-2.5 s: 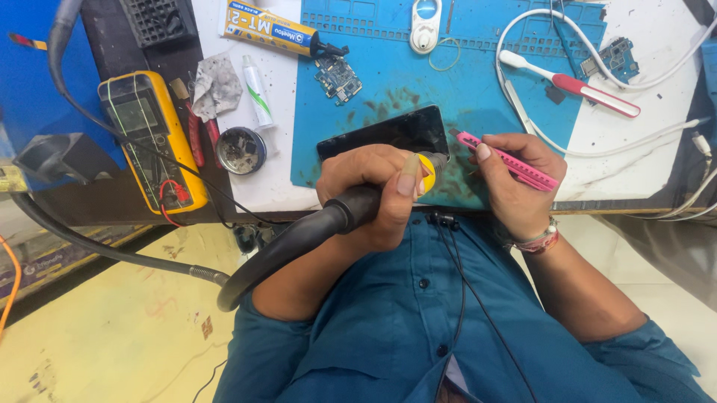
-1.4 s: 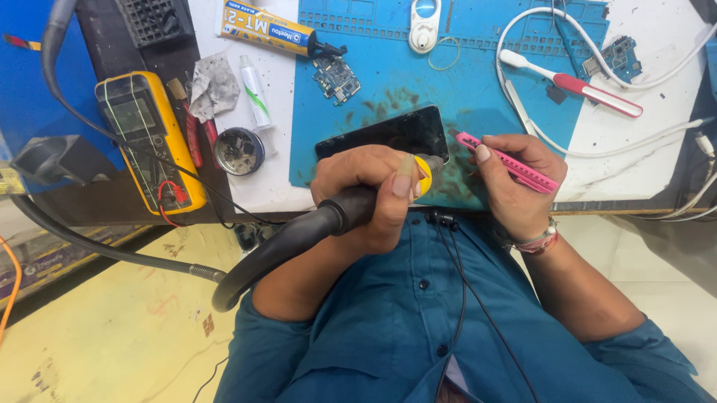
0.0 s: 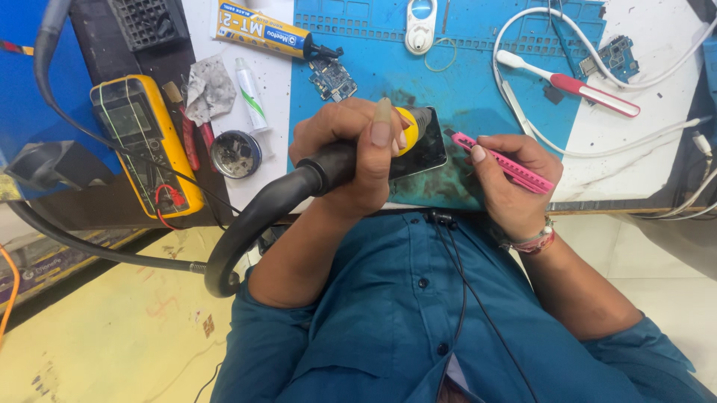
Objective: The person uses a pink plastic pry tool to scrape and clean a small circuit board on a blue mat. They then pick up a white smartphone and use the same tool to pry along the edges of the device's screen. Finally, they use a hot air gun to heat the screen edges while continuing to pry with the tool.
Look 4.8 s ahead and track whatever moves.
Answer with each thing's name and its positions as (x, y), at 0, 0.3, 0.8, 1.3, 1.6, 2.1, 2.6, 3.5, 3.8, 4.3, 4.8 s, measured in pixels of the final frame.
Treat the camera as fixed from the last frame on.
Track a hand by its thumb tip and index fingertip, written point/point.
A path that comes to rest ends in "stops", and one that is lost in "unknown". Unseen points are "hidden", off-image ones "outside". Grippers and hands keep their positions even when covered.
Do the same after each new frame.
hot air gun with yellow collar: (390, 138) (389, 138) (394, 129) (387, 137) (254, 232) (152, 195) (156, 195) (343, 173) (389, 126) (393, 121) (390, 118)
pink pry tool: (502, 162) (502, 162) (503, 162) (517, 150) (522, 153) (521, 147) (516, 146) (515, 153) (495, 155) (492, 157) (491, 158)
left hand: (383, 123)/(379, 135) (381, 122)/(379, 137) (406, 101)/(399, 119) (399, 125)/(394, 135) (148, 296)/(181, 272) (77, 195)/(95, 168) (81, 201)/(81, 178) (323, 153)/(312, 172) (425, 84)/(401, 119) (437, 80)/(413, 114) (435, 73)/(411, 109)
right hand: (480, 149)/(483, 143) (481, 148)/(484, 144) (481, 149)/(484, 143) (505, 141)/(500, 126) (515, 147)/(510, 130) (514, 137)/(509, 124) (505, 135)/(501, 124) (501, 142)/(500, 121) (481, 145)/(477, 125) (474, 146)/(473, 131) (471, 147)/(470, 132)

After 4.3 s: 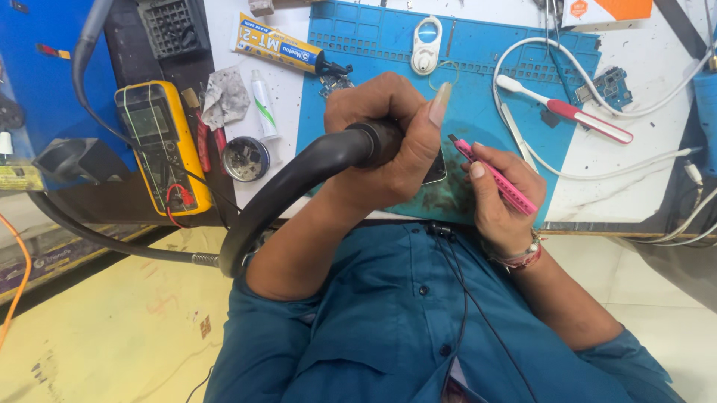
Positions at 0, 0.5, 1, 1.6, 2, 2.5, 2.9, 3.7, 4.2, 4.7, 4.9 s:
hot air gun with yellow collar: (398, 138) (395, 136) (382, 141) (367, 144) (366, 143) (367, 145) (365, 146) (396, 148) (400, 160) (382, 153) (337, 170)
left hand: (441, 103)/(417, 132) (439, 96)/(415, 127) (429, 99)/(406, 130) (410, 104)/(389, 133) (406, 105)/(386, 134) (404, 106)/(383, 135) (399, 108)/(381, 136) (443, 111)/(421, 137) (447, 126)/(425, 149) (425, 114)/(406, 142) (353, 139)/(348, 162)

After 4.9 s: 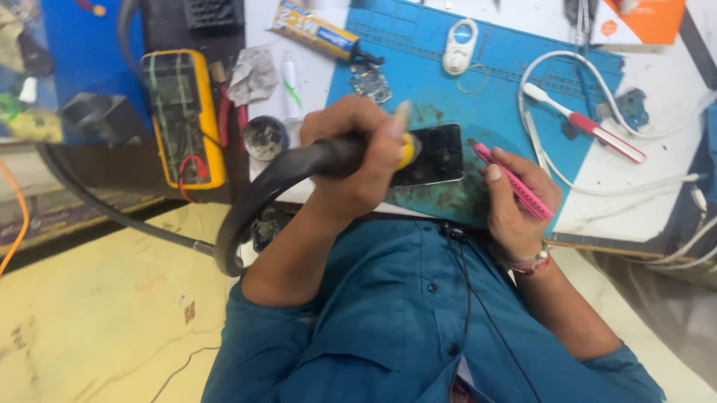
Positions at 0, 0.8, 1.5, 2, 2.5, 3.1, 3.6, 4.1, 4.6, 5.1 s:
hot air gun with yellow collar: (387, 151) (98, 104) (104, 131) stops
pink pry tool: (512, 181) (513, 176) (515, 161) (511, 165) (524, 148) (533, 120) (551, 153) (529, 196) (542, 192) (541, 191)
left hand: (398, 128)/(388, 150) (78, 165)/(115, 141) (423, 195)/(401, 131) (428, 193)/(408, 123) (428, 192)/(407, 128) (430, 194)/(411, 144) (430, 186)/(408, 172) (431, 175)/(418, 168) stops
right hand: (495, 167)/(496, 155) (496, 163)/(498, 149) (487, 148)/(493, 139) (486, 148)/(487, 142) (489, 142)/(491, 136) (502, 121)/(498, 118) (522, 152)/(521, 143) (499, 181)/(499, 173) (508, 173)/(514, 166) (507, 173)/(514, 167)

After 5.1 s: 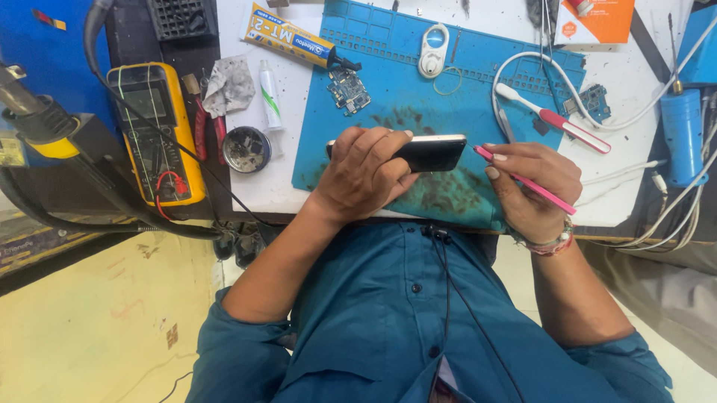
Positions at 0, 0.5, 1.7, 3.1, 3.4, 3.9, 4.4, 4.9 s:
pink pry tool: (523, 179) (535, 153) (555, 165) (559, 196) (561, 162) (532, 163) (526, 164) (520, 139)
smartphone with cracked black screen: (398, 153) (398, 152) (405, 164) (412, 165) (411, 161) (403, 153) stops
left hand: (413, 168)/(399, 163) (413, 168)/(399, 164) (447, 180)/(442, 164) (459, 180)/(438, 153) (456, 176)/(444, 147) (444, 173)/(449, 140) (441, 180)/(454, 131) (438, 179)/(451, 121)
right hand: (489, 163)/(496, 157) (496, 153)/(499, 142) (504, 169)/(505, 159) (513, 195)/(509, 181) (508, 170)/(507, 162) (491, 173)/(489, 164) (491, 178)/(487, 166) (485, 153)/(483, 150)

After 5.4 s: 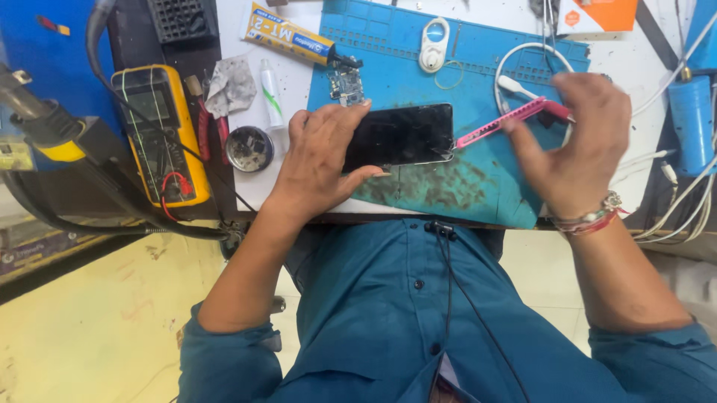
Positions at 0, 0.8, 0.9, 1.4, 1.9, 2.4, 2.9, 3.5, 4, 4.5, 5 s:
pink pry tool: (500, 123) (465, 160) (463, 162) (464, 162) (461, 165) (457, 168) (461, 161) (458, 151) (448, 154) (438, 160) (421, 166)
left hand: (379, 173)/(365, 104) (375, 172)/(354, 134) (375, 172)/(353, 136) (373, 171)/(351, 139) (373, 171)/(353, 140) (375, 170)/(354, 142) (390, 177)/(365, 157) (382, 188)/(350, 138) (378, 185)/(340, 137) stops
right hand: (495, 131)/(525, 99) (477, 164)/(463, 150) (471, 165)/(462, 150) (470, 174)/(466, 155) (462, 174)/(463, 158) (458, 176)/(460, 158) (459, 168)/(464, 151) (457, 159)/(462, 143) (447, 161)/(455, 152) (438, 165)/(443, 154) (423, 171)/(426, 160)

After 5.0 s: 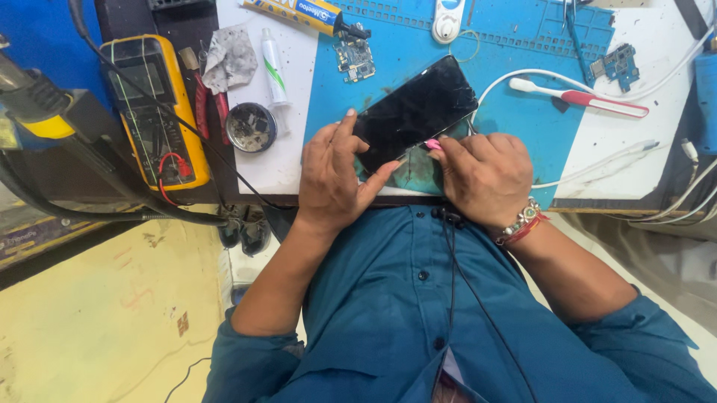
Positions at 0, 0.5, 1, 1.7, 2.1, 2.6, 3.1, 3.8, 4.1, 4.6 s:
pink pry tool: (435, 146) (432, 151) (428, 150) (423, 150) (418, 155) (417, 155) (411, 157) (401, 165) (477, 142) (480, 166)
left hand: (392, 164)/(350, 112) (379, 177)/(351, 112) (379, 176)/(351, 113) (380, 176)/(350, 111) (381, 175)/(352, 120) (383, 176)/(353, 111) (383, 174)/(352, 109) (381, 172)/(353, 111) (364, 175)/(348, 111) (385, 167)/(377, 98)
right hand: (436, 152)/(440, 140) (433, 157)/(436, 141) (429, 157)/(432, 146) (423, 157)/(430, 149) (421, 161)/(423, 145) (416, 162)/(423, 154) (413, 163)/(417, 154) (404, 173)/(411, 162) (473, 150)/(486, 142) (485, 169)/(483, 157)

